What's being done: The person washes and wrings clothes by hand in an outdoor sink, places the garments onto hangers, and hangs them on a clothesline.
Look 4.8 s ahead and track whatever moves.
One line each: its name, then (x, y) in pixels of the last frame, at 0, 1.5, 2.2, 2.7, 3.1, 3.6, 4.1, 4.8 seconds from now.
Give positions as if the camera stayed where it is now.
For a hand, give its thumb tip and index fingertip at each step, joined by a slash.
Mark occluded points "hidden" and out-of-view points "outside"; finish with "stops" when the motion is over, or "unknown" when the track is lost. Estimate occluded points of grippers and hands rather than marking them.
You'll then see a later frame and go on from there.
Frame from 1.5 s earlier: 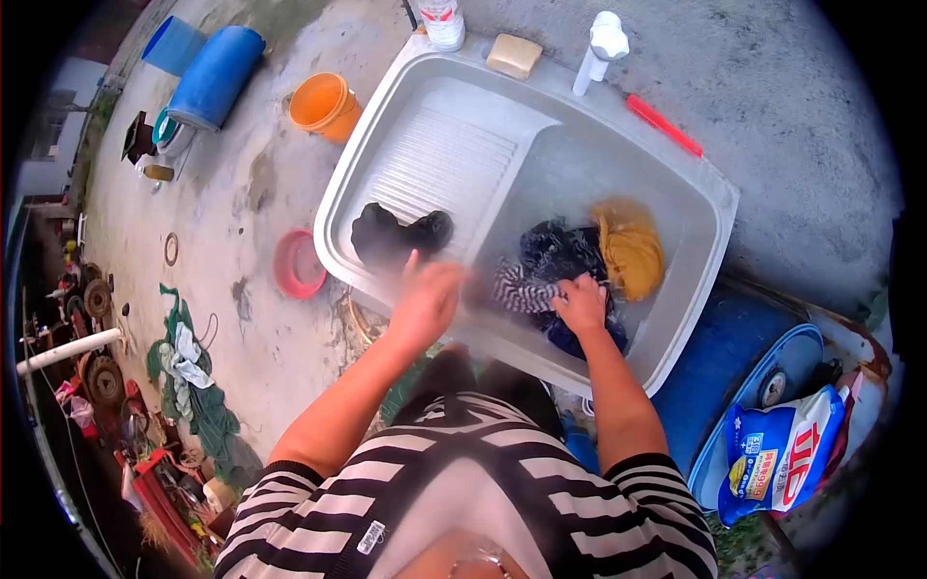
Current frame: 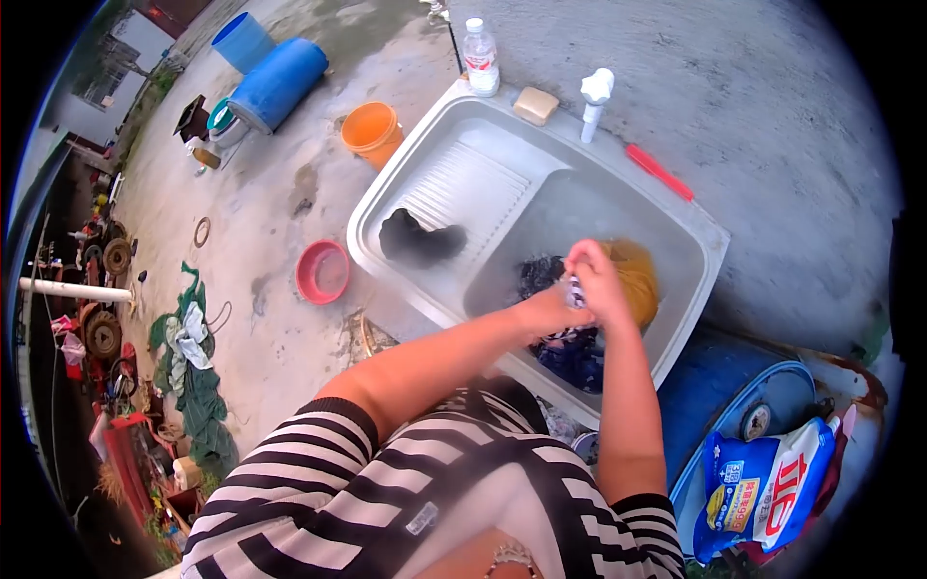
black underwear: (417, 239) (417, 239) (432, 251) (417, 242) (371, 193) (323, 179) (354, 203) (308, 216)
black-and-white striped garment: (577, 291) (449, 207) stops
light blue clothes hanger: hidden hidden hidden outside (491, 211) (295, 126) (382, 124) (292, 134)
left hand: (598, 312)/(597, 297) (427, 270)/(435, 243) (422, 272)/(437, 249) (405, 205)/(422, 201) (300, 125)/(351, 114) (263, 102)/(307, 83) (312, 117)/(346, 108) (260, 168)/(287, 109)

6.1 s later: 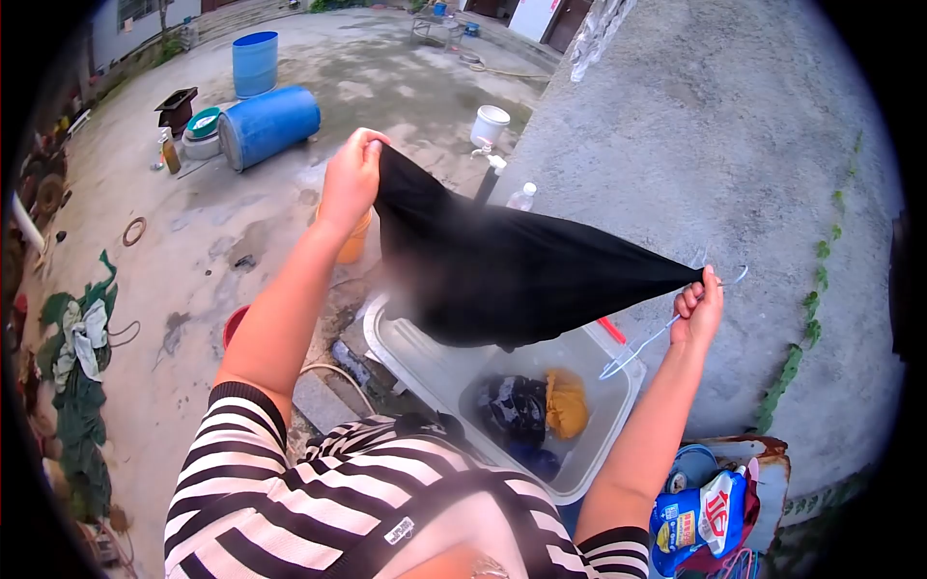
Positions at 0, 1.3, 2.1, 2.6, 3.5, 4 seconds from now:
black underwear: (507, 268) (506, 335) (495, 361) (408, 320) (168, 276) (183, 259)
light blue clothes hanger: (669, 316) (642, 322) (625, 340) (524, 310) (243, 261) (231, 190)
left hand: (377, 142)/(383, 142) (411, 341)/(429, 335) (428, 325)/(425, 318) (340, 201)/(354, 184) (133, 207)/(138, 194) (145, 231)/(138, 229)
right hand: (711, 265)/(710, 282) (659, 296)/(663, 311) (640, 350)/(642, 363) (540, 363)/(550, 363) (217, 256)/(212, 248) (221, 186)/(222, 186)

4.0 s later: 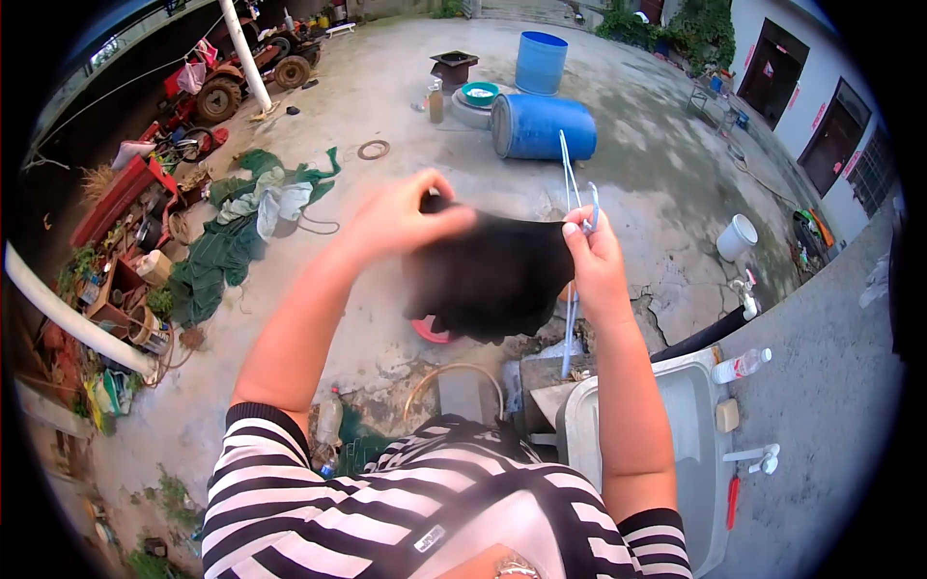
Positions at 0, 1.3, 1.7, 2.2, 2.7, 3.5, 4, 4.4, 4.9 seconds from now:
black underwear: (488, 272) (525, 347) (542, 341) (522, 349) (529, 332) (528, 349) (545, 348) (534, 329) (465, 338)
light blue clothes hanger: (577, 239) (624, 317) (630, 264) (612, 270) (524, 285) (538, 264) (529, 293) (493, 277) (422, 288)
left hand: (456, 214)/(443, 202) (544, 291)/(552, 274) (539, 270)/(541, 259) (526, 283)/(528, 279) (429, 291)/(438, 276) (427, 284)/(427, 273) (488, 306)/(488, 315) (461, 286)/(461, 298) (392, 308)/(399, 321)
right hand: (567, 226)/(569, 227) (651, 305)/(634, 306) (603, 331)/(607, 309) (575, 347)/(573, 340) (649, 304)/(640, 302) (657, 292)/(655, 289) (642, 283)/(642, 280) (681, 372)/(682, 367) (657, 418)/(657, 414)

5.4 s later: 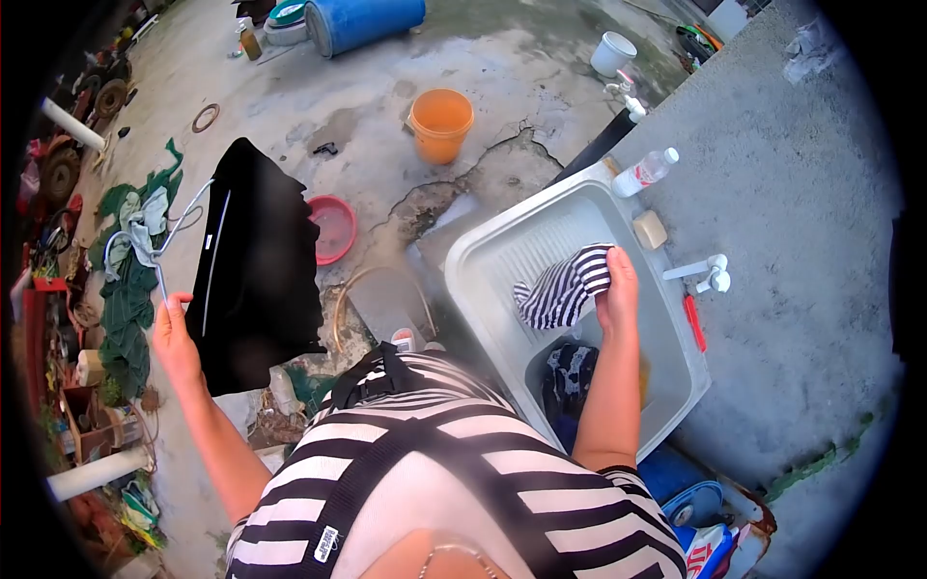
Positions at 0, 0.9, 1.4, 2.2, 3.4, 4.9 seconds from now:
black underwear: (258, 275) (280, 283) (276, 290) (270, 296) (272, 290) (183, 336)
black-and-white striped garment: (565, 287) (528, 279) (529, 282) (518, 276) (559, 292) (335, 222)
light blue clothes hanger: (185, 261) (203, 261) (198, 272) (197, 280) (207, 272) (147, 341)
left hand: (171, 297)/(186, 299) (180, 298)/(196, 304) (181, 310)/(196, 313) (181, 319)/(196, 321) (186, 306)/(201, 313) (146, 373)/(160, 370)
right hand: (614, 249)/(602, 248) (558, 306)/(559, 312) (558, 305)/(553, 303) (537, 314)/(535, 304) (587, 299)/(571, 283) (343, 192)/(352, 185)

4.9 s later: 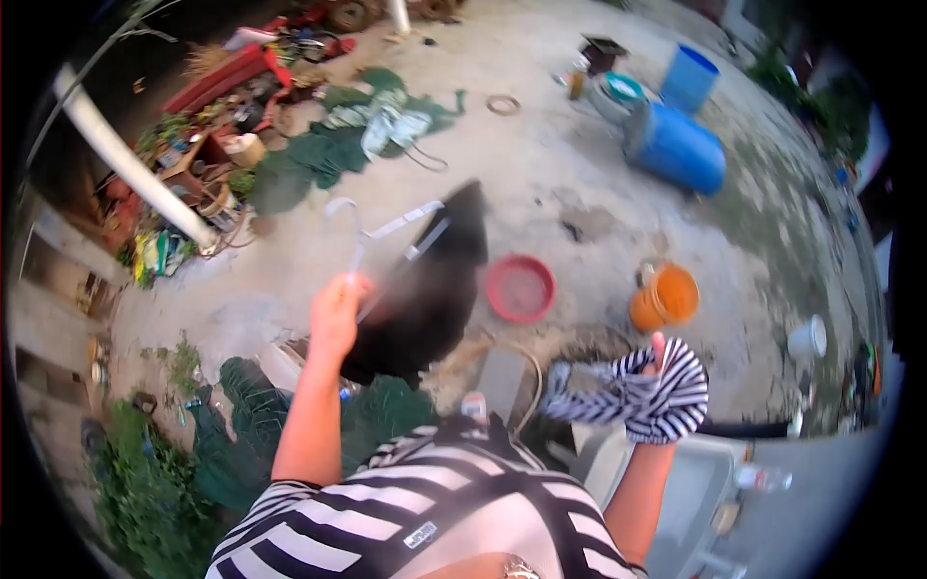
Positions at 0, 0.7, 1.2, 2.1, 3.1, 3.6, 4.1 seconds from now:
black underwear: (423, 297) (336, 203) (435, 105) (347, 50) (393, 3) outside outside
black-and-white striped garment: (652, 391) (353, 82) (449, 48) (379, 19) outside outside outside
light blue clothes hanger: (384, 258) (417, 156) (435, 111) (396, 41) (375, 5) outside outside
left hand: (354, 279)/(366, 289) (383, 170)/(376, 162) (425, 110)/(422, 116) (387, 53)/(384, 59) (370, 5)/(370, 7) outside outside
right hand: (649, 355)/(656, 356) (378, 127)/(368, 120) (439, 68)/(443, 79) (383, 19)/(392, 14) (455, 15)/(454, 17) (453, 7)/(452, 9) outside

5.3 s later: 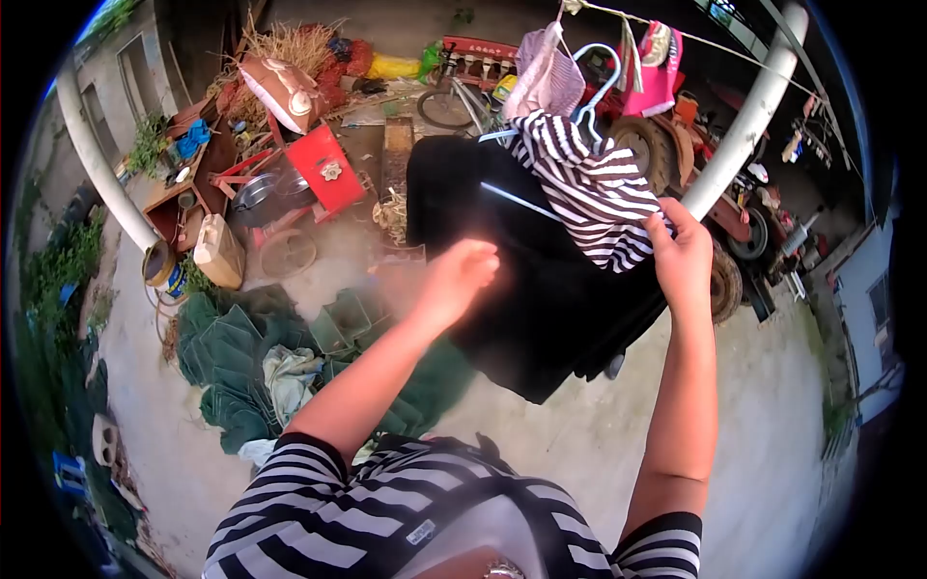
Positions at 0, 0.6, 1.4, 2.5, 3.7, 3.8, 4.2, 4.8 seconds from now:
black underwear: (529, 282) (498, 141) (487, 55) (397, 164) hidden hidden hidden hidden
black-and-white striped garment: (591, 188) (521, 86) outside (431, 74) hidden hidden hidden hidden
light blue clothes hanger: (572, 166) (499, 94) (488, 4) hidden hidden hidden hidden hidden
left hand: (492, 264)/(492, 252) (442, 196)/(445, 199) (340, 359)/(349, 361) outside outside outside outside unknown
right hand: (650, 215)/(648, 206) (552, 116)/(548, 117) (526, 8)/(519, 8) (330, 419)/(325, 422) (159, 495)/(162, 497) (153, 493)/(158, 495) (140, 487)/(145, 484) (86, 488)/(89, 490)

